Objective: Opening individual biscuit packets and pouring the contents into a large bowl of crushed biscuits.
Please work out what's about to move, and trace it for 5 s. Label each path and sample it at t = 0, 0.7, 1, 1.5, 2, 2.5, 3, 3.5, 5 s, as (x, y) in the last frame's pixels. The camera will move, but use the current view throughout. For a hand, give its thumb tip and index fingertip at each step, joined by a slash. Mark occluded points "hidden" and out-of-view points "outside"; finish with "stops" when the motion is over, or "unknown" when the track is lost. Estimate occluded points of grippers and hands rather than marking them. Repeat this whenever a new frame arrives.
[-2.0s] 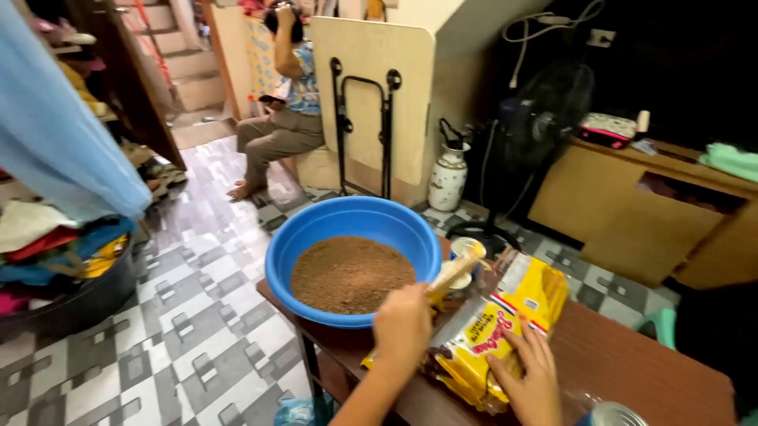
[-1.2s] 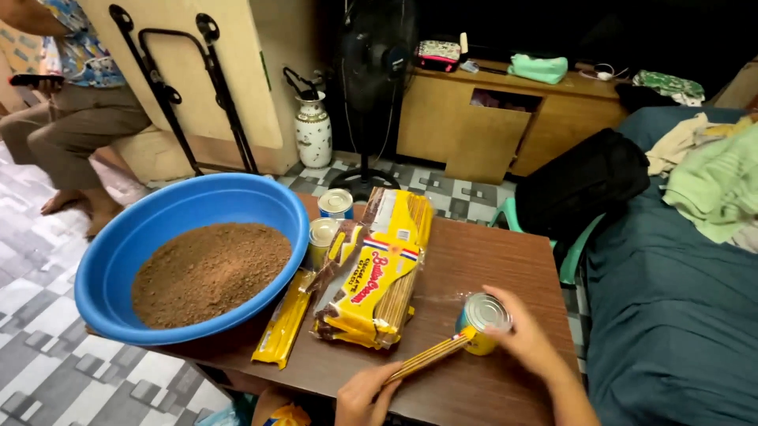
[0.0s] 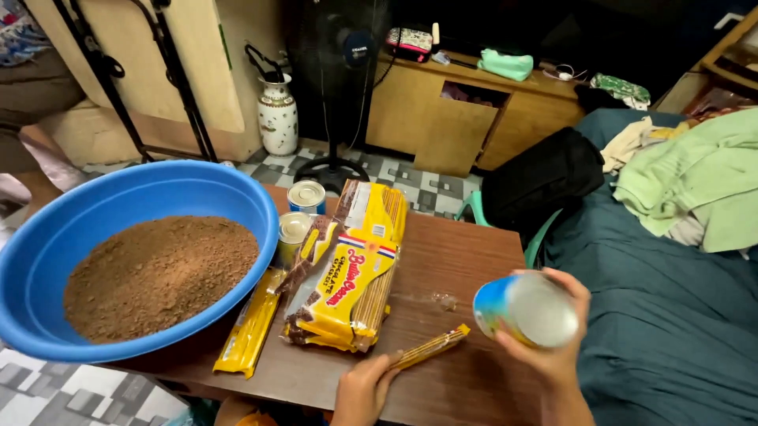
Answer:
yellow biscuit packet: (426, 350) (428, 354) (427, 356) (435, 358) (432, 355) (431, 362) (390, 378) stops
yellow and blue tin can: (525, 310) (498, 317) (474, 327) (522, 318) (522, 320) (476, 328) (481, 320) (480, 312) (445, 310)
yellow biscuit packet: (250, 325) (250, 325) (250, 325) (250, 325) (250, 325) (250, 325) (225, 378) outside (232, 347)
left hand: (398, 370)/(400, 353) (405, 369)/(410, 355) (403, 369)/(409, 357) (403, 369)/(408, 350) (401, 368)/(404, 348) (406, 368)/(407, 348) (268, 388)/(260, 357) (251, 410)/(268, 365) (283, 319)/(285, 299)
right hand: (495, 331)/(549, 274) (472, 338)/(508, 282) (455, 350)/(477, 296) (496, 340)/(541, 284) (492, 343)/(539, 286) (460, 359)/(479, 304) (467, 347)/(476, 296) (487, 301)/(481, 288) (306, 213)/(309, 216)

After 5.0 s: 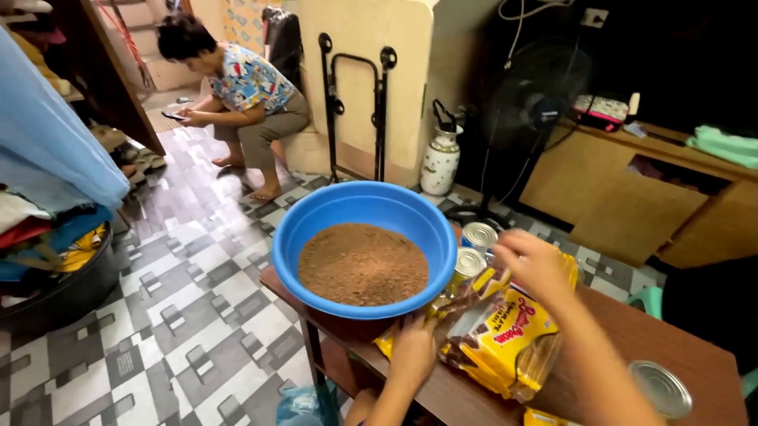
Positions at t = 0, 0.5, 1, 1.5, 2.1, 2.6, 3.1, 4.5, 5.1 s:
yellow biscuit packet: (550, 420) (550, 420) (550, 420) (550, 420) (550, 420) outside outside outside outside
yellow and blue tin can: (655, 391) (655, 391) (655, 391) (655, 391) (655, 391) (645, 397) (712, 425) outside outside
yellow biscuit packet: (391, 340) (392, 335) (395, 330) (398, 328) (421, 317) stops
left hand: (435, 334)/(440, 317) (439, 338)/(435, 335) (435, 341)/(440, 317) (432, 332)/(436, 335) (460, 411)/(473, 396) outside/(556, 412) outside outside/(552, 412) outside/(551, 413)
right hand: (493, 247)/(493, 251) (452, 277)/(456, 248) (460, 275)/(467, 252) (455, 275)/(469, 265) (648, 328)/(689, 313) (612, 404)/(663, 384) (664, 411)/(747, 413) outside outside

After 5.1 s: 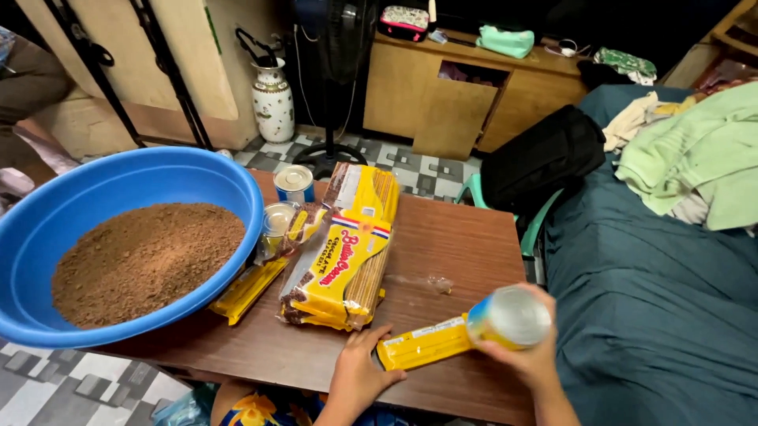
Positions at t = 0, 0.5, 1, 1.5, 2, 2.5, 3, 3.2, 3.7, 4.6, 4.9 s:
yellow biscuit packet: (428, 344) (427, 346) (425, 347) (412, 355) (400, 357) (395, 359) (427, 344) (395, 356) (404, 353) (422, 333) (405, 355)
yellow and blue tin can: (508, 319) (497, 314) (476, 327) (439, 331) (442, 334) (427, 332) (415, 338) (434, 338) (443, 333) (490, 331) (432, 336)
left hand: (406, 377)/(391, 326) (406, 379)/(392, 329) (407, 378)/(393, 328) (398, 380)/(388, 326) (399, 379)/(384, 321) (400, 380)/(376, 318) (401, 377)/(375, 319) (403, 377)/(373, 317) (399, 377)/(377, 319) (404, 356)/(395, 355) (405, 358)/(394, 365)
right hand: (484, 345)/(523, 289) (474, 342)/(503, 286) (464, 356)/(476, 299) (427, 363)/(440, 301) (416, 363)/(450, 299) (407, 362)/(428, 298) (401, 370)/(414, 308) (412, 368)/(440, 301) (421, 362)/(453, 300) (466, 352)/(509, 292) (417, 362)/(435, 304)

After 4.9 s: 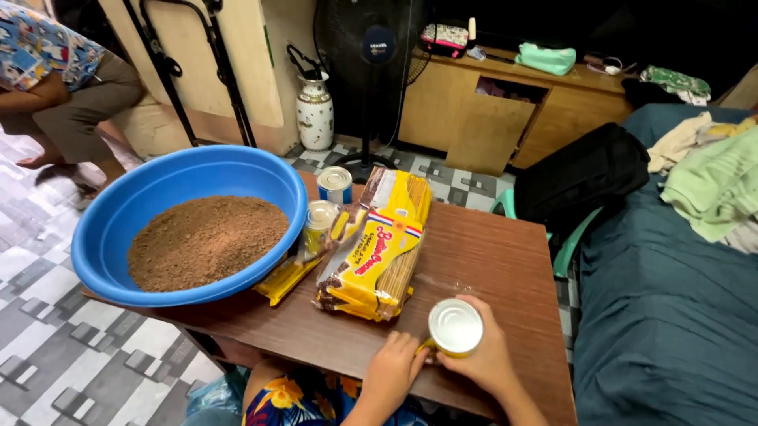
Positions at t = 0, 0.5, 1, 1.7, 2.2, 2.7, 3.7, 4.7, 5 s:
yellow and blue tin can: (455, 329) (474, 321) (480, 320) (495, 324) (499, 322) (481, 325) (474, 328) (457, 330) (457, 332)
left hand: (427, 350)/(416, 357) (441, 358)/(431, 333) (419, 345)/(417, 334) (425, 365)/(424, 332) (427, 361)/(421, 330) (429, 362)/(420, 335) (442, 363)/(432, 321) (429, 370)/(420, 322) (430, 373)/(421, 327)
right hand: (439, 353)/(460, 299) (450, 345)/(482, 293) (455, 344)/(487, 289) (470, 350)/(506, 297) (475, 346)/(508, 291) (472, 357)/(485, 300) (460, 358)/(476, 300) (439, 358)/(465, 297) (438, 358)/(461, 301)

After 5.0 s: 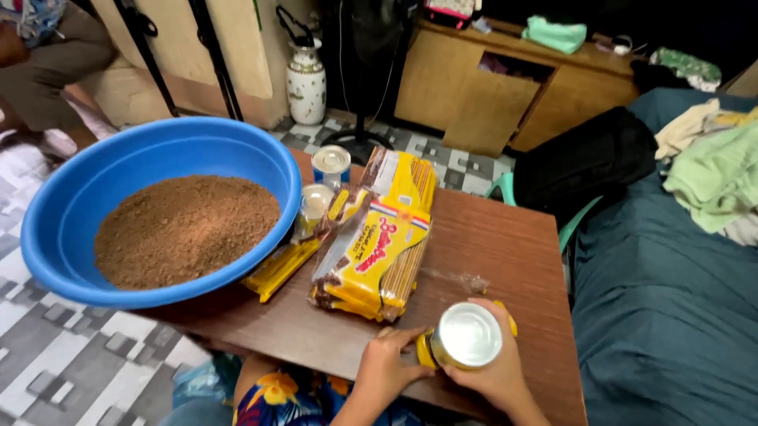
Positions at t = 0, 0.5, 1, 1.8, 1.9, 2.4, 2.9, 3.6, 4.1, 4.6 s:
yellow biscuit packet: (429, 348) (455, 336) (462, 337) (438, 354) (436, 351) (445, 353) (452, 357) stops
yellow and blue tin can: (467, 337) (463, 333) (466, 343) (470, 343) (480, 342) (489, 342) (531, 338) (526, 338) (545, 335) (520, 332)
left hand: (433, 376)/(425, 327) (431, 374)/(424, 331) (428, 365)/(425, 341) (439, 377)/(423, 306) (434, 375)/(423, 306) (449, 390)/(434, 311) (442, 381)/(438, 341) stops
right hand: (444, 364)/(472, 303) (442, 366)/(464, 300) (447, 371)/(470, 310) (453, 373)/(478, 313) (457, 374)/(484, 307) (469, 373)/(493, 310) (513, 372)/(539, 304) (495, 366)/(539, 307) (516, 364)/(554, 303) (499, 360)/(527, 302)

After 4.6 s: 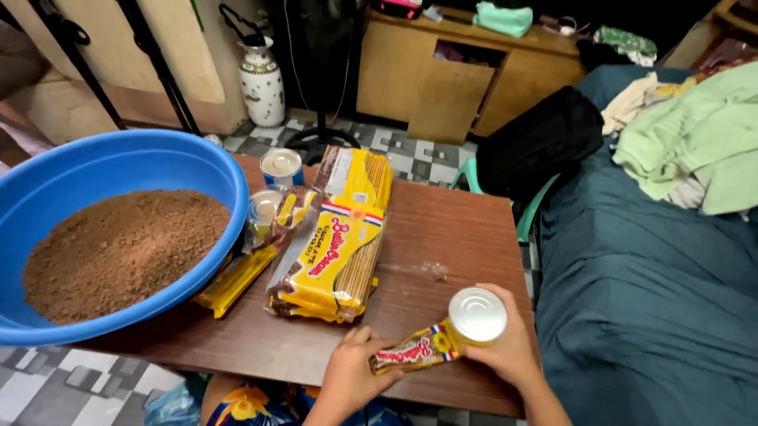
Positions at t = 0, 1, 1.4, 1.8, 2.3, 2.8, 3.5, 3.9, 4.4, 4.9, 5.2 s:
yellow biscuit packet: (417, 350) (417, 350) (412, 355) (418, 352) (410, 354) (423, 351) (410, 346) (399, 349) (418, 344) (424, 341) (425, 340)
yellow and blue tin can: (476, 317) (504, 330) (462, 335) (476, 333) (456, 338) (424, 330) (427, 325) (435, 335) (421, 329) (414, 333) (414, 334)
left hand: (402, 375)/(397, 341) (401, 375)/(398, 341) (402, 377)/(400, 338) (402, 367)/(401, 334) (401, 374)/(390, 328) (402, 380)/(387, 329) (397, 378)/(380, 321) stops
right hand: (459, 347)/(481, 288) (484, 363)/(506, 297) (456, 361)/(477, 300) (457, 363)/(480, 297) (434, 372)/(459, 300) (413, 359)/(425, 296) (405, 356)/(433, 295) (413, 368)/(439, 296) (405, 364)/(424, 293) (400, 365)/(416, 301) (402, 365)/(415, 302)

